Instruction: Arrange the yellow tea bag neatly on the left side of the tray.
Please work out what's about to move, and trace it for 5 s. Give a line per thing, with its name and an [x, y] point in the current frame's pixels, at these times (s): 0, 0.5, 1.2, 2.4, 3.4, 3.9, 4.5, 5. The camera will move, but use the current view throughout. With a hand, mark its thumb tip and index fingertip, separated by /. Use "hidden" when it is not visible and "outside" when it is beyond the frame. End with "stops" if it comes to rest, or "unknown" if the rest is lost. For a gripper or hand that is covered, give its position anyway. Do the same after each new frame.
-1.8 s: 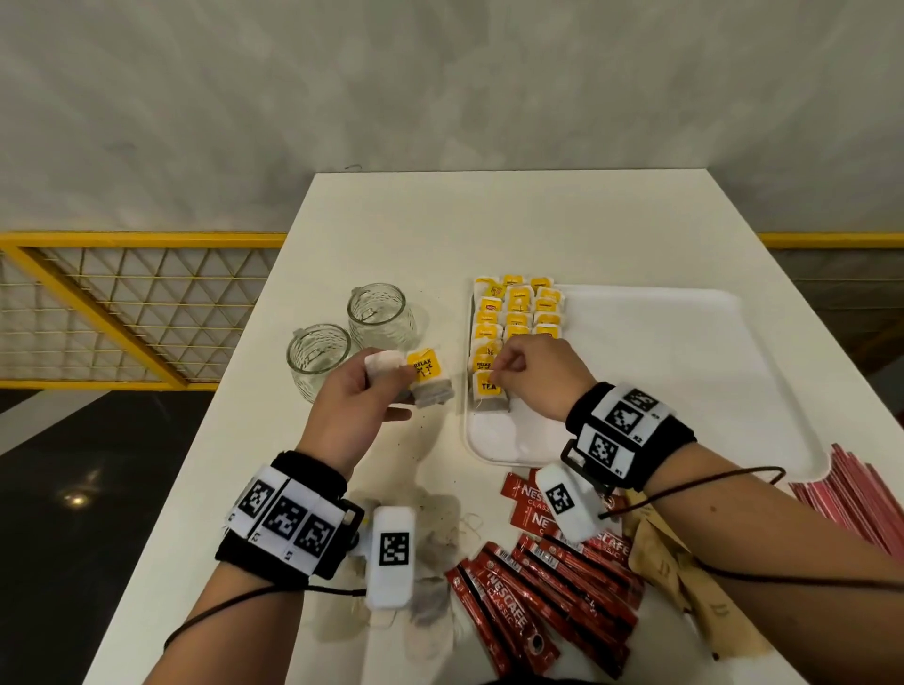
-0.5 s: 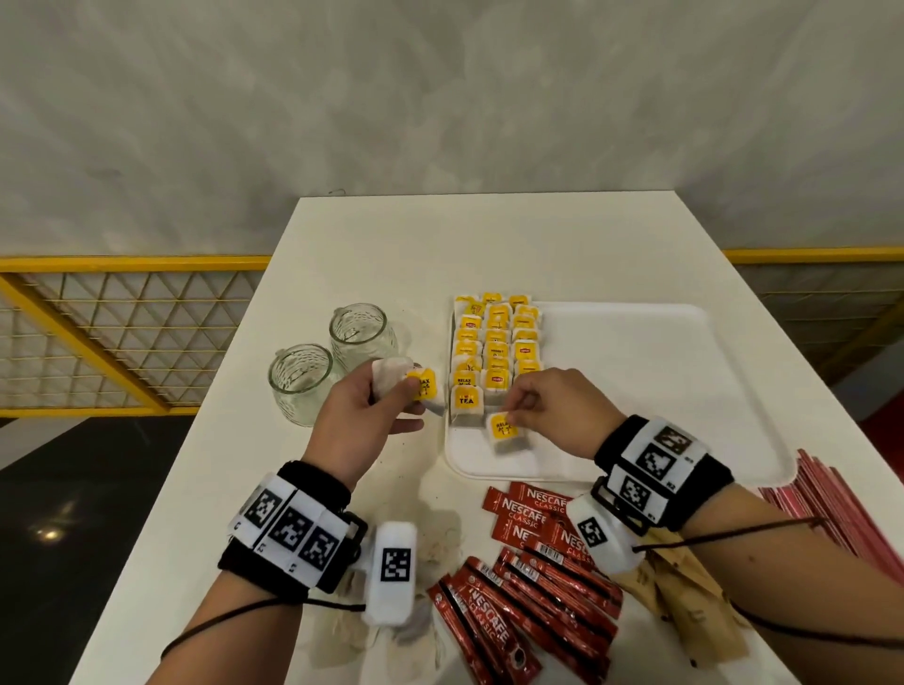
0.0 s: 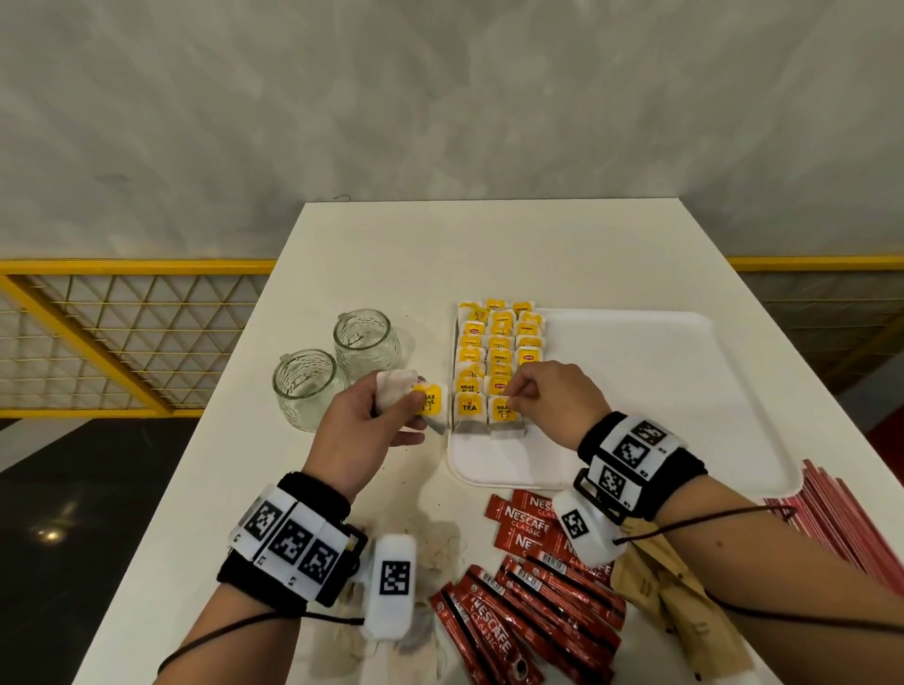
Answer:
yellow-tagged tea bag: [428, 401] [452, 401] [543, 415] [536, 415] stops
yellow-tagged tea bag: [395, 387] [414, 386] [415, 394] [441, 408] [467, 369] [478, 439] [471, 426] [470, 429]
left hand: [417, 395]/[420, 384] [438, 391]/[443, 389] [411, 387]/[424, 388] [435, 403]/[424, 414] [460, 377]/[462, 373] [410, 390]/[421, 376] [398, 397]/[411, 387] [372, 510]/[379, 498]
right hand: [508, 399]/[505, 397] [465, 384]/[463, 376] [548, 403]/[551, 404] [519, 366]/[526, 362] [472, 377]/[472, 364] [482, 428]/[489, 426] [476, 415]/[480, 410] [423, 563]/[423, 540]

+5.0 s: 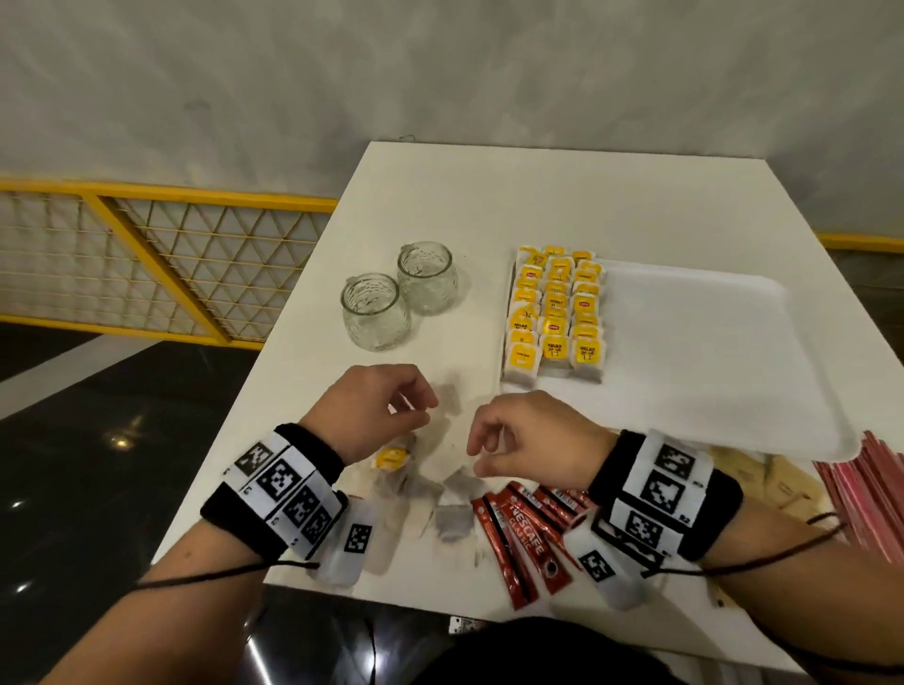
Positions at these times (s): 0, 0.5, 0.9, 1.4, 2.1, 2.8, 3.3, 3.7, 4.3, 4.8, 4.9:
yellow-tagged tea bag: hidden [463, 475] [463, 465] [474, 453] [492, 424] [540, 393] [584, 335] [554, 378] [554, 364] stops
yellow-tagged tea bag: hidden [415, 503] [420, 490] [420, 401] [449, 377] [540, 360] [510, 322] [491, 334] [513, 327] [590, 394] [596, 386]
left hand: [426, 417]/[434, 407] [392, 478]/[409, 429] [422, 520]/[440, 467] [429, 394]/[423, 381] [458, 392]/[462, 377] [542, 370]/[546, 368] [502, 316]/[514, 322] [486, 330]/[493, 335] [505, 320]/[511, 320] [498, 330]/[509, 322] [496, 333]/[506, 324]
right hand: [470, 467]/[470, 448] [471, 475]/[480, 461] [479, 486]/[479, 445] [493, 434]/[489, 427] [509, 417]/[515, 415] [560, 347]/[550, 357] [590, 333]/[606, 332] [556, 374]/[569, 370] [529, 326]/[535, 320] [599, 394]/[610, 399] [603, 386]/[614, 391]

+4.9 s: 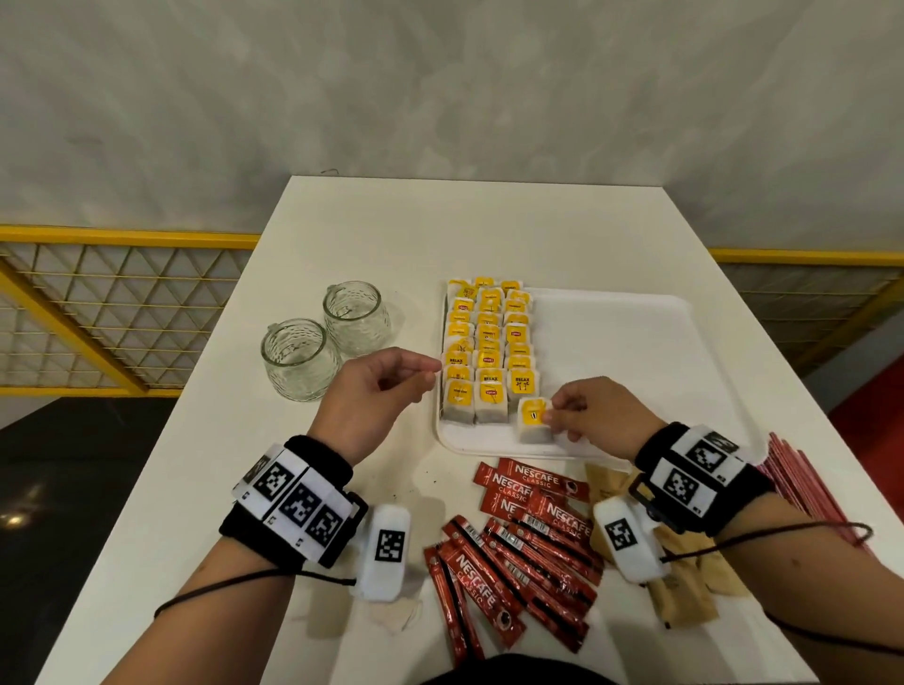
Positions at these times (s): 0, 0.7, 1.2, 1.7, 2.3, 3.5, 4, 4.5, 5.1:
yellow-tagged tea bag: [534, 417] [522, 401] stops
yellow-tagged tea bag: [328, 524] [328, 524] [325, 527] [336, 495] [380, 434] [396, 425] [416, 426] [415, 412] [414, 396]
yellow-tagged tea bag: [402, 576] [402, 576] [405, 578] [446, 501] [495, 407] [461, 413] stops
yellow-tagged tea bag: hidden hidden hidden hidden [390, 409] [405, 396] [450, 404] [471, 390] [499, 415]
left hand: [428, 377]/[438, 367] [388, 422]/[393, 405] [336, 587]/[353, 485] [341, 508]/[345, 481] [368, 409]/[393, 397] [406, 401]/[406, 378] [430, 407]/[436, 389] [460, 388]/[457, 395] [415, 375]/[426, 365]
right hand: [541, 417]/[551, 420] [480, 428]/[487, 392] [409, 613]/[379, 578] [396, 503]/[398, 500] [497, 380]/[465, 401] [457, 416]/[458, 389] [455, 414]/[455, 401] [469, 408]/[474, 397] [505, 421]/[515, 419]

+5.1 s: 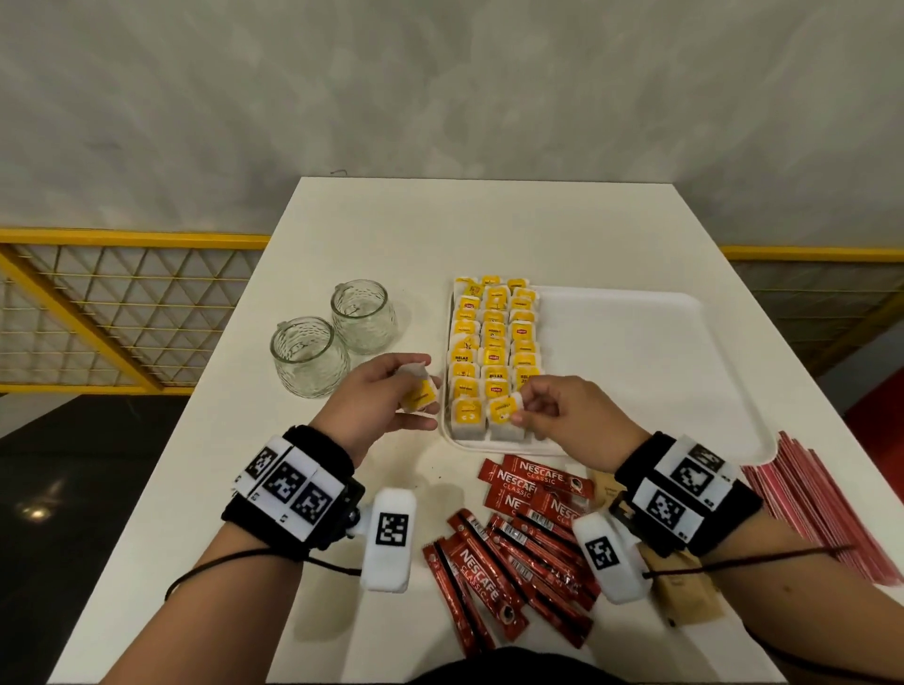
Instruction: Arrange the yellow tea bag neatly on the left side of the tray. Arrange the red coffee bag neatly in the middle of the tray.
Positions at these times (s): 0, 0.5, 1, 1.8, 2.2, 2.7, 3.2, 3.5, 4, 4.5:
yellow-tagged tea bag: [420, 393] [430, 398] [524, 339] [517, 378] [539, 422] [529, 422] stops
bunch of red Nescafe sachets: [517, 556] [517, 556] [517, 556] [517, 556] [517, 556] [517, 556] [517, 556] [517, 550] [512, 530] [513, 507]
left hand: [420, 372]/[432, 362] [423, 379]/[432, 374] [474, 343]/[482, 333] [494, 370]/[492, 361] [470, 419]/[453, 422] [502, 424]/[494, 409] [504, 451]/[503, 431] [470, 609]/[521, 526] [495, 592]/[513, 529] [491, 527]/[483, 494]
right hand: [510, 418]/[520, 416] [497, 414]/[508, 393] [518, 365]/[533, 361] [528, 394]/[534, 392] [544, 436]/[557, 423] [531, 437]/[552, 422] [550, 454]/[562, 424] [561, 589]/[570, 531] [548, 578]/[555, 510] [553, 508]/[558, 504]

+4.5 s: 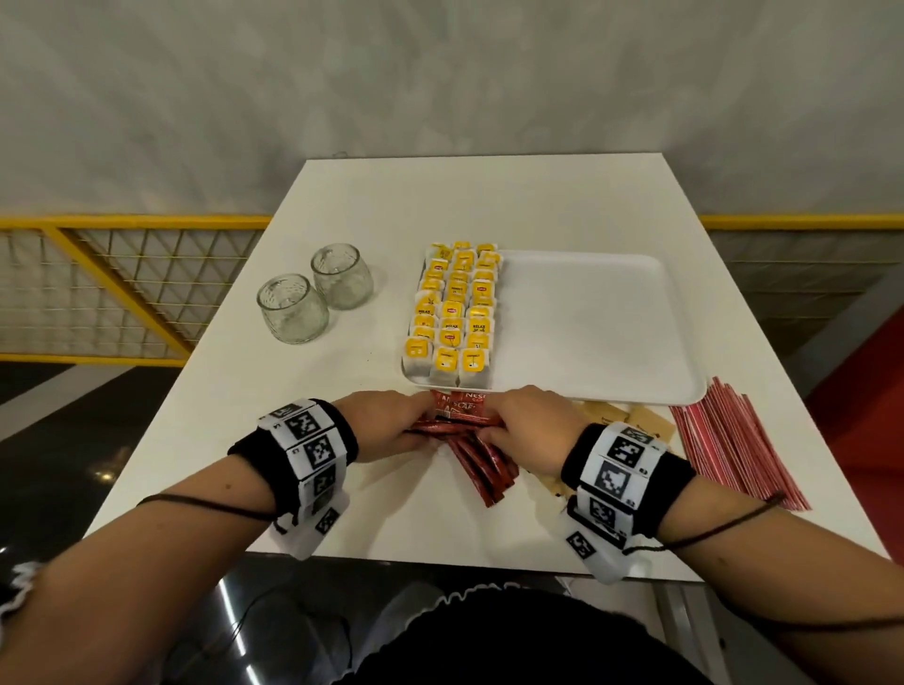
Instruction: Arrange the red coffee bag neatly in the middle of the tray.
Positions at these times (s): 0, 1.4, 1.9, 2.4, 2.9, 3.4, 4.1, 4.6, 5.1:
bunch of red Nescafe sachets: [466, 441] [486, 451] stops
red Nescafe sachet: hidden [526, 292] [521, 257] [536, 267] [531, 261] stops
red Nescafe sachet: hidden hidden hidden hidden [437, 245] [470, 270] [498, 272] [511, 281] [533, 283]
red Nescafe sachet: hidden hidden hidden hidden hidden [444, 243] [457, 251] [464, 254] [443, 246]
red Nescafe sachet: hidden [464, 263] [456, 236] [446, 229] [419, 239] [434, 243] [445, 251] [452, 254] [433, 245]
left hand: [427, 443]/[426, 419] [503, 276]/[491, 290] [493, 247]/[477, 268] [453, 238]/[453, 254] [441, 238]/[447, 246] [479, 268]/[458, 257] [487, 268]/[461, 284] [483, 265]/[472, 275] [459, 254]/[445, 266]
right hand: [480, 427]/[490, 427] [516, 309]/[521, 264] [530, 253]/[531, 257] [567, 260]/[563, 265] [556, 256]/[555, 263] [490, 234]/[491, 255] [510, 254]/[510, 257] [538, 273]/[530, 271] [556, 272]/[567, 268]

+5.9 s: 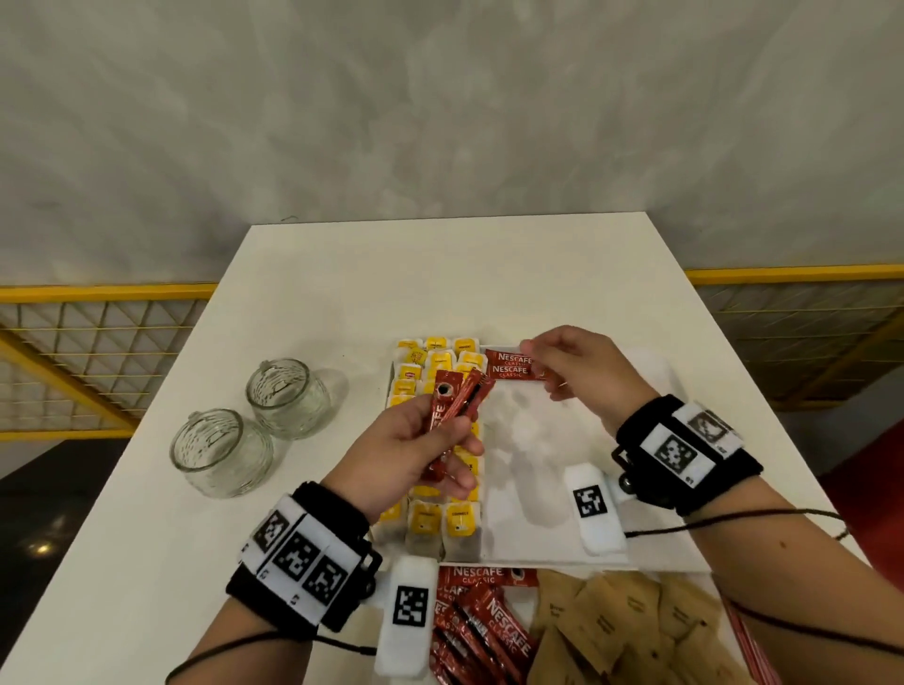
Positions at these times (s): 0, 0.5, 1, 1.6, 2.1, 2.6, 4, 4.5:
red Nescafe sachet: [444, 403] [507, 436] [514, 439] [534, 398] [518, 384] hidden [520, 384] [520, 384]
red Nescafe sachet: [468, 400] [434, 429] [439, 429] [442, 389] [432, 399] [475, 414] [521, 402] [522, 397]
left hand: [471, 423]/[476, 417] [485, 437]/[481, 424] [479, 426]/[484, 434] [432, 405]/[431, 408] [438, 418]/[433, 411] [477, 431]/[470, 419] [435, 398]/[441, 403] [426, 402]/[432, 406]
right hand: [524, 341]/[528, 353] [522, 421]/[517, 410] [528, 436]/[529, 415] [560, 394]/[561, 396] [536, 375]/[560, 370] [497, 402]/[497, 398] [541, 398]/[568, 387] [551, 384]/[572, 381]

